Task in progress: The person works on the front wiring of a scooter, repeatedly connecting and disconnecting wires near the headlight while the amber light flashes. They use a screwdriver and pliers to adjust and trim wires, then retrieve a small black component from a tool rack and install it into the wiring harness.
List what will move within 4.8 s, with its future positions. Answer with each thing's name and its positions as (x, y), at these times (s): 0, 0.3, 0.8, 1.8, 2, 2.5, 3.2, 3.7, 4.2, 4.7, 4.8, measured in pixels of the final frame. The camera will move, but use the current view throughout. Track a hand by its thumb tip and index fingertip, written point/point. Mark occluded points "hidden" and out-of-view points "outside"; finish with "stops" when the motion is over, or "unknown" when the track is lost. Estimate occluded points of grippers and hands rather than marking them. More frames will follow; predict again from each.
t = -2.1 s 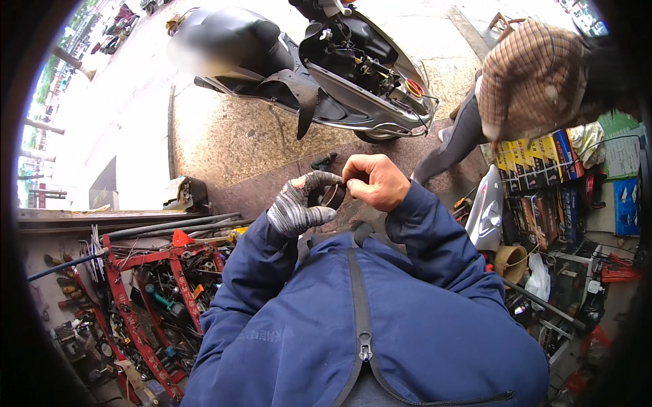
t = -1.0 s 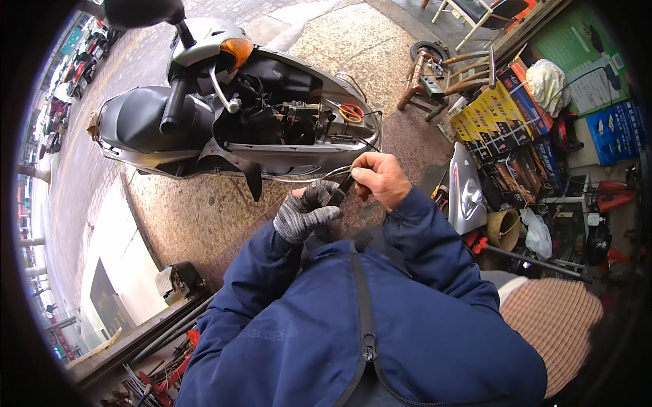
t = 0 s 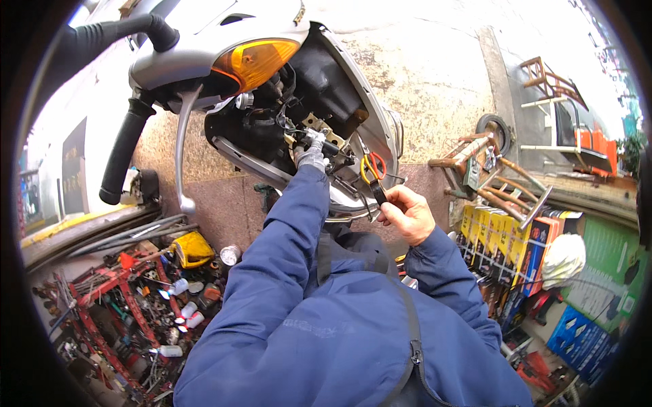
roll of black electrical tape: (378, 192) (377, 174) (366, 144) (314, 159) (314, 157) (319, 154) (317, 153) stops
ignition switch with metal bracket: (325, 144) (323, 147) (317, 163) (298, 172) (299, 171) (299, 170) (303, 169) stops
left hand: (322, 134)/(308, 141) (312, 131)/(306, 139) (307, 152)/(304, 149) (285, 164)/(312, 158) (285, 164)/(309, 156) (284, 164)/(304, 157) (288, 161)/(309, 151) (295, 161)/(304, 151) (297, 162)/(298, 150) (300, 163)/(293, 149) (300, 162)/(292, 147)
right hand: (383, 208)/(381, 203) (385, 188)/(382, 184) (373, 149)/(376, 152) (326, 161)/(321, 163) (326, 162)/(322, 161) (330, 162)/(329, 160) (326, 160)/(325, 158) (323, 160)/(327, 158) (319, 155)/(314, 153) stops

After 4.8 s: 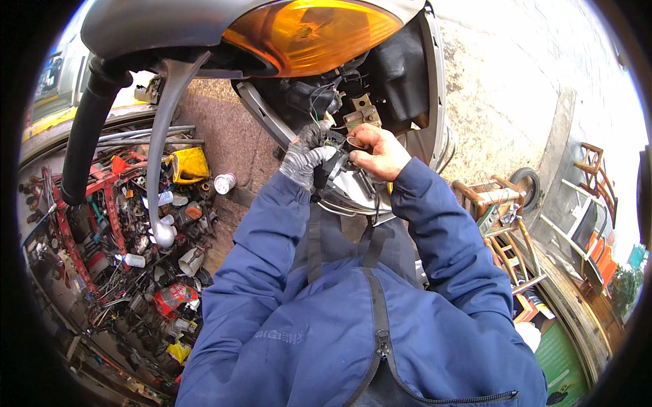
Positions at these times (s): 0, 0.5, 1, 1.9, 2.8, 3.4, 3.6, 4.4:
roll of black electrical tape: (356, 143) (343, 142) (341, 142) (352, 150) (332, 135) (309, 127) (307, 123) (317, 124)
ignition switch with metal bracket: (333, 156) (332, 159) (331, 161) (335, 157) (344, 146) (343, 142) (343, 140) (335, 148)
left hand: (331, 151)/(330, 127) (336, 152)/(340, 140) (334, 152)/(341, 145) (338, 149)/(338, 145) (345, 144)/(342, 131) (350, 144)/(342, 136) (351, 145)/(348, 136) (342, 135)/(343, 124)
right hand: (354, 158)/(356, 149) (342, 152)/(345, 140) (342, 151)/(342, 143) (354, 159)/(353, 157) (340, 152)/(341, 138) (315, 141)/(325, 132) (312, 139)/(323, 128) (311, 122)/(316, 114)

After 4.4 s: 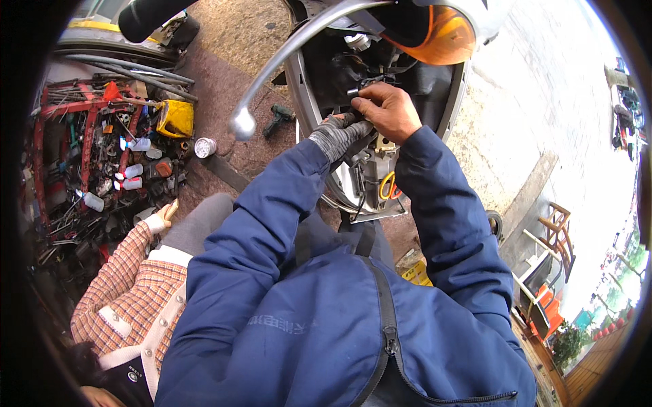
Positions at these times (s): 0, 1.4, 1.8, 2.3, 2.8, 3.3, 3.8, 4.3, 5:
roll of black electrical tape: (357, 107) (357, 123) (354, 121) (357, 119) (358, 130) (359, 130) (367, 129) (373, 133) (374, 143)
ignition switch with metal bracket: (359, 134) (344, 151) (334, 146) (332, 139) (333, 138) (342, 146) (349, 146) (354, 138) (350, 135)
left hand: (371, 125)/(372, 117) (345, 119)/(359, 126) (334, 114)/(355, 124) (329, 111)/(350, 126) (326, 109)/(348, 122) (343, 116)/(357, 128) (356, 133)/(365, 130) (359, 129)/(365, 124) (356, 138)/(357, 123)
right hand: (354, 103)/(357, 98) (365, 125)/(363, 125) (362, 125)/(360, 125) (360, 126)/(354, 120) (367, 133)/(356, 125) (367, 138)/(363, 132) (371, 136)/(376, 130) (374, 143)/(376, 144) (373, 158)/(378, 148)

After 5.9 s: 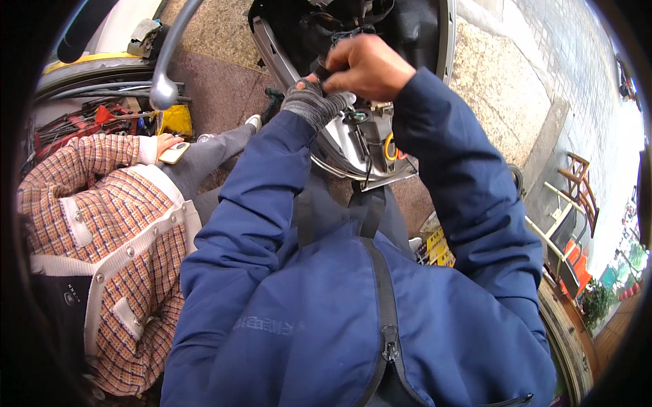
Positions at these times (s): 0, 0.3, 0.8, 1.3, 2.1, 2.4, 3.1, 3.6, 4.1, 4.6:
roll of black electrical tape: (321, 70) (302, 52) (301, 41) (294, 38) (314, 31) (356, 12) hidden hidden hidden hidden
ignition switch with metal bracket: (338, 95) (334, 89) (334, 84) (328, 83) (330, 97) (331, 100) (318, 91) (319, 96) (321, 103) (321, 97)
left hand: (349, 98)/(339, 85) (340, 100)/(330, 87) (343, 103)/(335, 83) (339, 73)/(338, 63) (332, 64)/(344, 72) (328, 66)/(342, 74) (303, 63)/(340, 82) (303, 71)/(340, 90) (308, 78)/(337, 100) (327, 107)/(330, 77)
right hand: (329, 86)/(335, 70) (311, 70)/(316, 59) (307, 59)/(309, 48) (300, 52)/(301, 42) (316, 44)/(322, 44) (354, 24)/(358, 35) (451, 147)/(453, 153) (383, 92)/(378, 77) (335, 78)/(324, 79) (337, 74)/(332, 76)

